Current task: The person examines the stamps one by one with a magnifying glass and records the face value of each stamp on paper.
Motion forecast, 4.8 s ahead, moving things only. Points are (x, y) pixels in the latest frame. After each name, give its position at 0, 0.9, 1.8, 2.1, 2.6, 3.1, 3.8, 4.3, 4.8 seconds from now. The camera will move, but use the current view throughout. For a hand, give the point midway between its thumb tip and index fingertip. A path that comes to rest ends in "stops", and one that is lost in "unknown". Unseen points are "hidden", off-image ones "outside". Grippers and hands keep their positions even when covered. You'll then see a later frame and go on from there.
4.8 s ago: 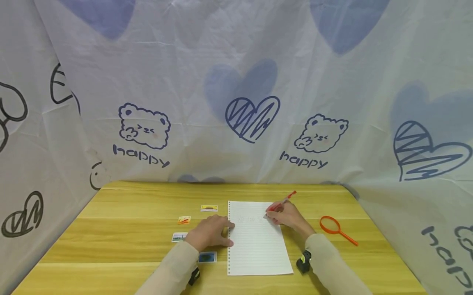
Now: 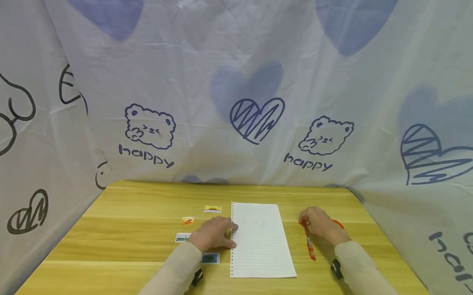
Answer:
left hand: (236, 233) (233, 228) (206, 217) (199, 215) (190, 214) (186, 215) stops
right hand: (298, 219) (302, 214) (314, 216) (318, 217) (327, 221) (332, 225) (336, 230) stops

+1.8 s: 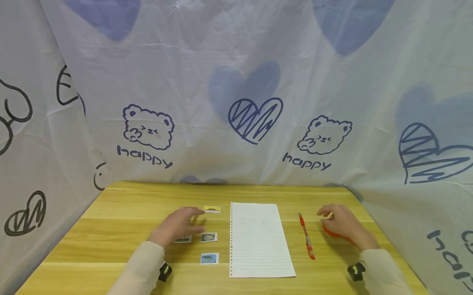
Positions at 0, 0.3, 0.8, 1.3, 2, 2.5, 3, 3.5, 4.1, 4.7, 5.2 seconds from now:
orange-red magnifying glass: (338, 234) (338, 234) (338, 234) (341, 233) (341, 232) (341, 233) (341, 234) (334, 228) (320, 220) (301, 216) (290, 214)
left hand: (205, 218) (198, 215) (189, 214) (185, 215) stops
right hand: (313, 215) (317, 216) (326, 220) (331, 224) (335, 229) (336, 231) (336, 231) (329, 226) (315, 218) (298, 213) (288, 212)

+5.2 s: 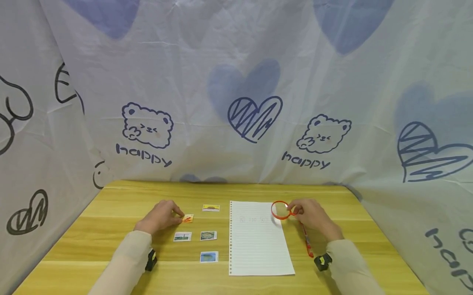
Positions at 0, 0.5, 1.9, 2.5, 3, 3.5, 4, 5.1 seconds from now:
orange-red magnifying glass: (290, 212) (278, 210) (244, 210) (230, 212) (221, 212) (212, 214) (206, 216) (206, 217)
right hand: (287, 210) (277, 208) (245, 207) (231, 208) (221, 208) (211, 211) (207, 212) (207, 213)

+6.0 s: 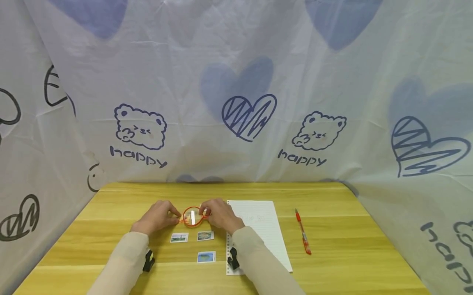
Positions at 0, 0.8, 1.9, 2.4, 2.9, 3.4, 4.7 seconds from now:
orange-red magnifying glass: (203, 217) (251, 208) (324, 220) (332, 226) stops
left hand: (181, 215) (182, 215) (181, 215) (181, 215) (186, 213) (213, 217) (229, 230)
right hand: (204, 212) (251, 206) (319, 218) (328, 224) (327, 217) (302, 208) (294, 218)

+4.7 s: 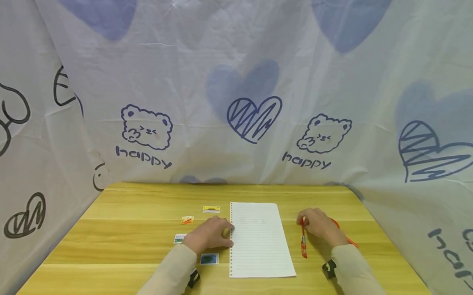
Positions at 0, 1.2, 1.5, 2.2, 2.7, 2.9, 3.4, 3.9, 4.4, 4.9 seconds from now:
red pen: (304, 236) (296, 218) (295, 211) (285, 204) (274, 206) (269, 209) (261, 212) (258, 215) stops
right hand: (298, 221) (291, 216) (289, 212) (276, 211) (263, 212) (257, 215) (248, 219) (246, 221) stops

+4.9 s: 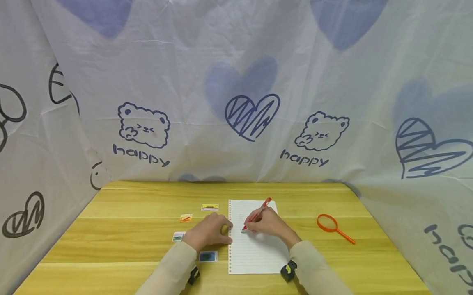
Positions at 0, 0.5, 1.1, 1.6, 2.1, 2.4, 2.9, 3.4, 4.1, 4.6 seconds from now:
red pen: (256, 215) (259, 213) (259, 213) (258, 212) (269, 208) (278, 209) (288, 211) (298, 224) (298, 233) (304, 235)
right hand: (244, 221) (247, 218) (247, 219) (247, 218) (256, 213) (266, 212) (279, 211) (289, 211) (292, 215) (292, 215)

